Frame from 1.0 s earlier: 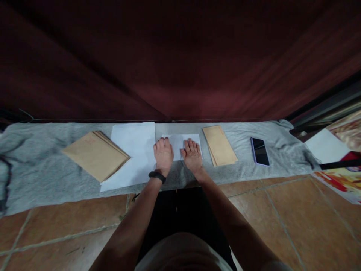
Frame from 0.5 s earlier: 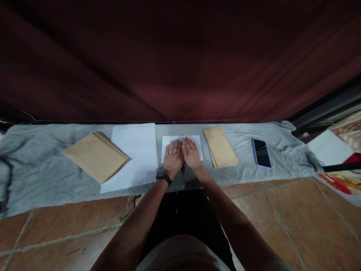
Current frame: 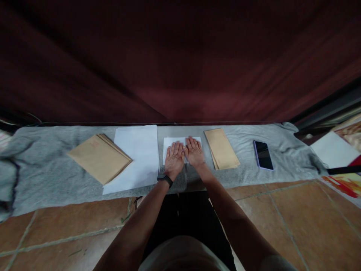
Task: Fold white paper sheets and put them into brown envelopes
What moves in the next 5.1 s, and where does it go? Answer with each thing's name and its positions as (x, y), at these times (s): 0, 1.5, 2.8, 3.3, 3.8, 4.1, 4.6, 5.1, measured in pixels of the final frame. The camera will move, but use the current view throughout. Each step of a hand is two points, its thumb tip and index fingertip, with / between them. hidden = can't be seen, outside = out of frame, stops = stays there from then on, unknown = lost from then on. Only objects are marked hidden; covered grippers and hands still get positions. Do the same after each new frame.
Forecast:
left hand: (182, 154)/(182, 145) (176, 149)/(174, 141) (183, 158)/(180, 148) (178, 164)/(171, 153) (178, 164)/(176, 154) (178, 164)/(173, 154) (183, 150)/(182, 141) (181, 151)/(182, 141)
right hand: (185, 148)/(187, 139) (179, 147)/(182, 140) (193, 150)/(200, 141) (194, 150)/(200, 141) (181, 158)/(181, 148) (188, 157)/(191, 147) (188, 157)/(191, 147) (183, 148)/(184, 141)

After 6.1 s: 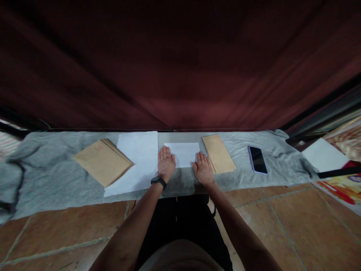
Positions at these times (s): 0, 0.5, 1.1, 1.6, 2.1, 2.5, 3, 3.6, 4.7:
folded white paper sheet: (182, 155) (182, 155) (182, 155) (181, 156) (179, 156) (180, 165) (187, 161) (185, 166) (186, 168)
left hand: (173, 155)/(167, 148) (185, 165)/(183, 154) (172, 149)/(173, 142) (172, 148)/(173, 146) (167, 158)/(165, 160) (173, 172)/(169, 173) (179, 170)/(181, 162) (192, 170)/(193, 161) (202, 187)/(207, 178)
right hand: (194, 164)/(198, 154) (189, 174)/(191, 163) (193, 175)/(197, 163) (195, 175)/(197, 163) (197, 175)/(200, 163) (195, 187)/(192, 170) (197, 173)/(190, 169) (190, 181)/(191, 183) unknown

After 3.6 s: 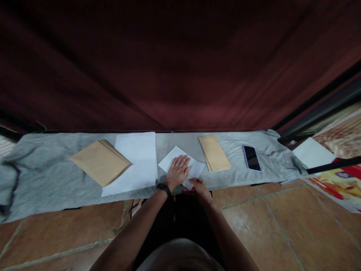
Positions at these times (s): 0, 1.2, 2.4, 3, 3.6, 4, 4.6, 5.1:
left hand: (189, 169)/(190, 160) (199, 183)/(203, 175) (169, 185)/(176, 179) (169, 185)/(173, 183) (169, 172)/(169, 173) (168, 166)/(168, 168) (168, 159)/(166, 159) (168, 155)/(166, 158)

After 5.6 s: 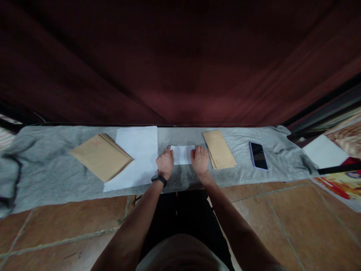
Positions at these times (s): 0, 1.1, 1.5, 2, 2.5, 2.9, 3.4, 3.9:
left hand: (171, 152)/(169, 152) (185, 157)/(183, 148) (182, 159)/(178, 149) (181, 160)/(177, 149) (178, 162)/(178, 150) (180, 160)/(178, 150) (178, 161)/(173, 150) (186, 161)/(184, 150)
right hand: (192, 152)/(194, 149) (185, 158)/(184, 148) (185, 158)/(186, 149) (191, 158)/(193, 149) (178, 157)/(177, 150) (183, 158)/(183, 150) (188, 158)/(191, 149) (190, 158)/(192, 149)

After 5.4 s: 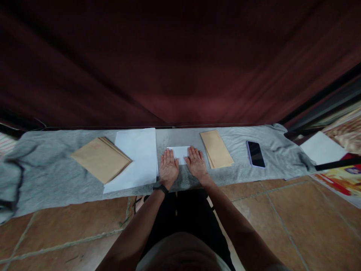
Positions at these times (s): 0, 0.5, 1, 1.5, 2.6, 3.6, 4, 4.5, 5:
left hand: (177, 161)/(172, 151) (175, 162)/(169, 152) (175, 162)/(169, 152) (185, 159)/(183, 149) (182, 162)/(182, 151) (178, 157)/(171, 148) (174, 158)/(169, 149) (172, 161)/(170, 153) (169, 157)/(167, 153)

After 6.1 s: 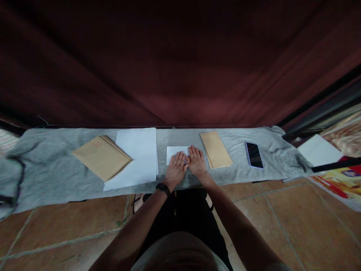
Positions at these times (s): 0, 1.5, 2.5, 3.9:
left hand: (186, 165)/(185, 155) (180, 159)/(178, 149) (176, 159)/(171, 149) unknown

